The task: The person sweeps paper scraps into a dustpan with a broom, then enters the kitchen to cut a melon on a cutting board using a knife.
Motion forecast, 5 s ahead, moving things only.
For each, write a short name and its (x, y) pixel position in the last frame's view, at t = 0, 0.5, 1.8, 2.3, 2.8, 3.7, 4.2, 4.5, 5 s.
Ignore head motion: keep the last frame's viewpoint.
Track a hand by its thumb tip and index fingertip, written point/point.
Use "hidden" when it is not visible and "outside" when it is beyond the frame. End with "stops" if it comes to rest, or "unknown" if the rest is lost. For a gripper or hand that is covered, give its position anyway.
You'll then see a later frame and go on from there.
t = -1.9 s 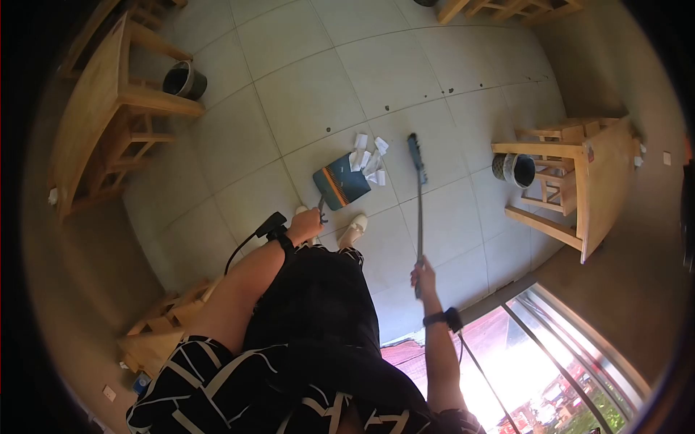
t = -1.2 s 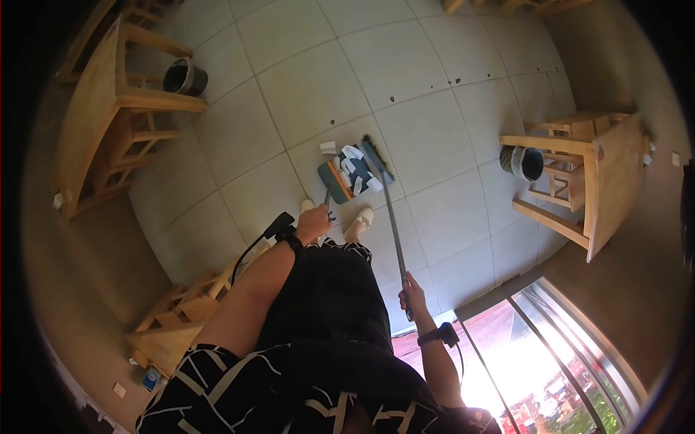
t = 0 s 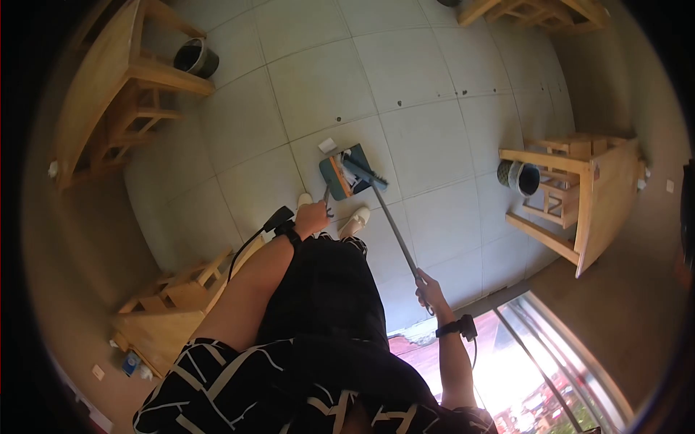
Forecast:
blue broom: (380, 197) (377, 147) (361, 202) (371, 204) (322, 83) (278, 24) outside (282, 4) (250, 7)
blue dustpan with orange strip: (345, 174) (301, 195) (324, 188) (305, 186) (254, 149) (207, 62) (148, 20) (139, 23) (143, 24)
pile of white paper scraps: (349, 171) (306, 186) (326, 181) (314, 180) (277, 147) (243, 83) (194, 29) (182, 34) (184, 49)
single white paper scrap: (327, 145) (327, 145) (322, 168) hidden hidden hidden hidden hidden hidden
left hand: (326, 219)/(320, 210) (280, 249)/(276, 236) (298, 239)/(292, 226) (289, 241)/(284, 230) (252, 201)/(251, 199) (199, 119)/(199, 122) (149, 81)/(154, 82) (146, 71)/(152, 72) (159, 78)/(162, 80)
right hand: (417, 279)/(418, 268) (391, 206)/(396, 194) (387, 292)/(389, 282) (375, 277)/(381, 268) (359, 138)/(364, 128) (353, 51)/(350, 46) (333, 10)/(338, 7) (347, 4)/(348, 0) outside

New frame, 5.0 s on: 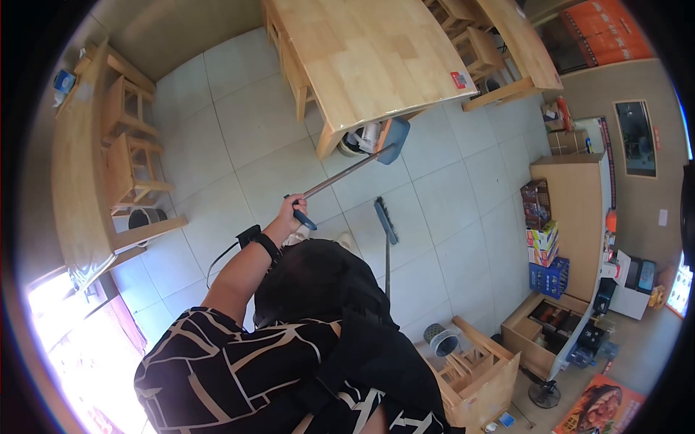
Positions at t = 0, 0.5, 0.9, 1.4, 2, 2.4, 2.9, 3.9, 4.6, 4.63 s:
blue broom: (388, 235) (377, 241) (375, 241) (374, 240) (402, 262) (470, 268) (566, 202) (590, 142) (587, 105) (587, 103)
blue dustpan with orange strip: (391, 140) (384, 136) (385, 135) (391, 134) (417, 203) (479, 218) (532, 199) (582, 137) (586, 98) (585, 96)
left hand: (302, 194)/(299, 197) (295, 203)/(293, 209) (291, 211)/(288, 217) (291, 205)/(288, 211) (324, 230)/(330, 222) (460, 236)/(451, 240) (536, 202)/(534, 213) (584, 144)/(582, 146) (598, 111)/(594, 113) (597, 109)/(594, 112)
right hand: (386, 334)/(393, 327) (384, 336)/(392, 328) (378, 336)/(386, 327) (372, 334)/(381, 326) (375, 328)/(382, 320) (434, 313)/(430, 311) (559, 227)/(554, 223) (593, 150)/(590, 147) (590, 111)/(589, 112) (590, 110)/(589, 110)

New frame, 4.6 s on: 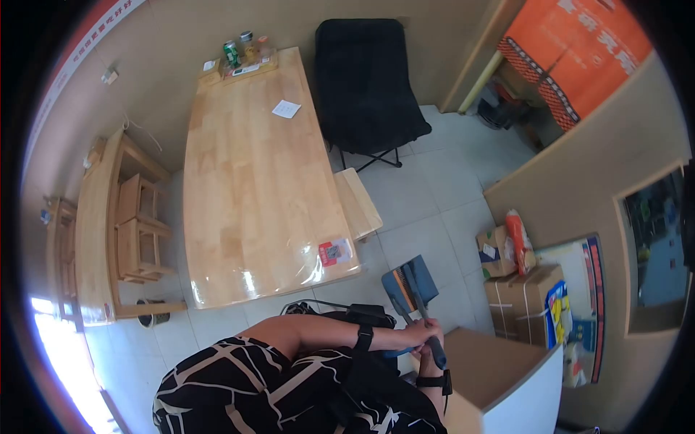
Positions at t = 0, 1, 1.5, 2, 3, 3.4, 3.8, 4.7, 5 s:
blue broom: (419, 304) (485, 175) (505, 137) (516, 117) (547, 124) stops
blue dustpan with orange strip: (408, 286) (460, 185) (483, 151) (497, 136) (531, 140) stops
left hand: (440, 327)/(429, 331) (446, 144)/(448, 149) (514, 93)/(517, 98) (529, 73)/(531, 76) (550, 58)/(552, 59) (550, 59)/(551, 60) (551, 61)/(551, 61) (562, 80)/(562, 81) (588, 98)/(589, 99)
right hand: (426, 321)/(418, 325) (514, 159)/(509, 167) (526, 118)/(520, 121) (535, 100)/(530, 101) (561, 111)/(558, 109) (561, 111)/(558, 109) (562, 111)/(559, 111) (568, 106)/(566, 106) (593, 137)/(592, 136)

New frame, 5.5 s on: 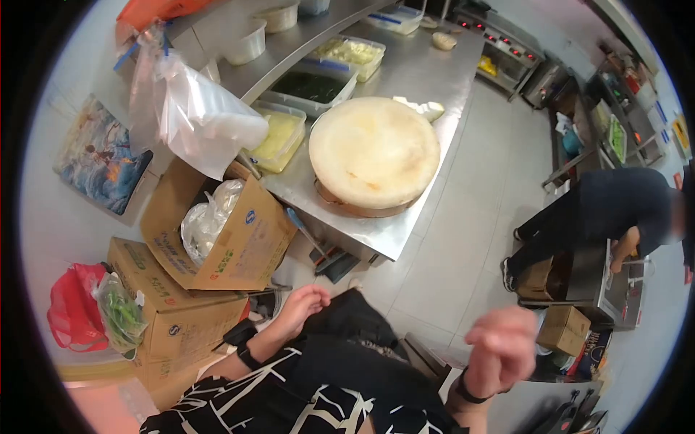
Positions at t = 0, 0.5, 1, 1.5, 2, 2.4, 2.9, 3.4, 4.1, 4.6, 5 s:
large winter melon slice: (421, 107) (421, 107) (417, 105) (438, 86) (389, 149) (382, 147) stops
left hand: (317, 300)/(326, 300) (377, 190)/(385, 187) (400, 192)/(400, 187) (388, 207)/(380, 203) (355, 192)/(354, 189) (356, 188)/(352, 184) (347, 222)/(338, 222) (436, 75)/(428, 77) (441, 73)/(438, 75) (433, 75)/(434, 73) (430, 76)/(425, 79)
right hand: (475, 342)/(482, 336) (469, 80)/(464, 71) (435, 111)/(435, 101) (460, 90)/(458, 94) (411, 120)/(407, 122) (442, 105)/(437, 103) (466, 86)/(462, 84) (465, 49)/(465, 45) (461, 33)/(457, 31) (449, 23)/(447, 22) (440, 22)/(439, 20)

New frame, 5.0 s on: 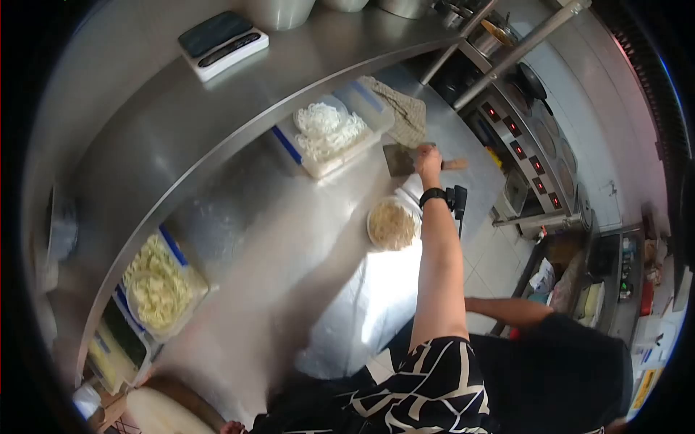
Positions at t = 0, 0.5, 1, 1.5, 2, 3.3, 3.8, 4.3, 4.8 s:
round cutting board: (168, 414) (168, 414) (168, 414) (168, 414) (168, 414) (168, 414) (168, 414) (178, 426) (180, 427)
beige cleaning cloth: (402, 113) (401, 105) (276, 347) (263, 370) (263, 370) (318, 322) (289, 391) outside outside
left hand: (238, 418)/(233, 410) (238, 412)/(236, 407) (247, 423)/(236, 413) (237, 429)/(237, 425) (242, 432)/(245, 427) outside outside outside outside
right hand: (419, 154)/(419, 148) (416, 119)/(421, 122) (316, 310)/(306, 300) (332, 188)/(333, 177) (295, 311)/(292, 297) (330, 323)/(322, 314) (301, 365)/(297, 358) (216, 417)/(217, 409) (193, 417)/(191, 413)

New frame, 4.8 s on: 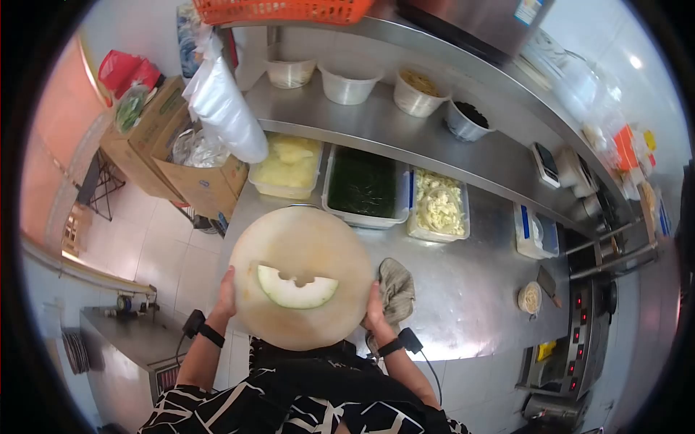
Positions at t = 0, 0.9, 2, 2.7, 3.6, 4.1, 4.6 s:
large winter melon slice: (296, 291) (308, 292) (309, 310) (321, 314) stops
round cutting board: (302, 278) (292, 265) stops
translucent plastic bowl: (349, 82) (349, 82) (339, 238) (294, 253) (427, 280) (416, 271) (416, 273)
small melon chunk: hidden hidden (326, 217) hidden (298, 226) stops
small melon chunk: hidden hidden (304, 238) hidden (289, 258) (285, 254) (285, 254)
small melon chunk: hidden hidden (331, 232) hidden (298, 264) stops
small melon chunk: hidden hidden (314, 253) hidden (282, 266) stops
small melon chunk: hidden hidden (305, 258) hidden hidden hidden (271, 274)
left hand: (230, 267)/(248, 268) (264, 290)/(256, 271) (288, 306)/(286, 295) (244, 239)/(263, 234) (284, 271)/(279, 243) (299, 275)/(303, 264) (296, 228)/(294, 221)
right hand: (375, 283)/(357, 281) (403, 121)/(402, 113) (354, 280)/(361, 270) (324, 264)/(309, 279) (445, 304)/(426, 305) (429, 293)/(425, 297) (424, 304)/(428, 304)

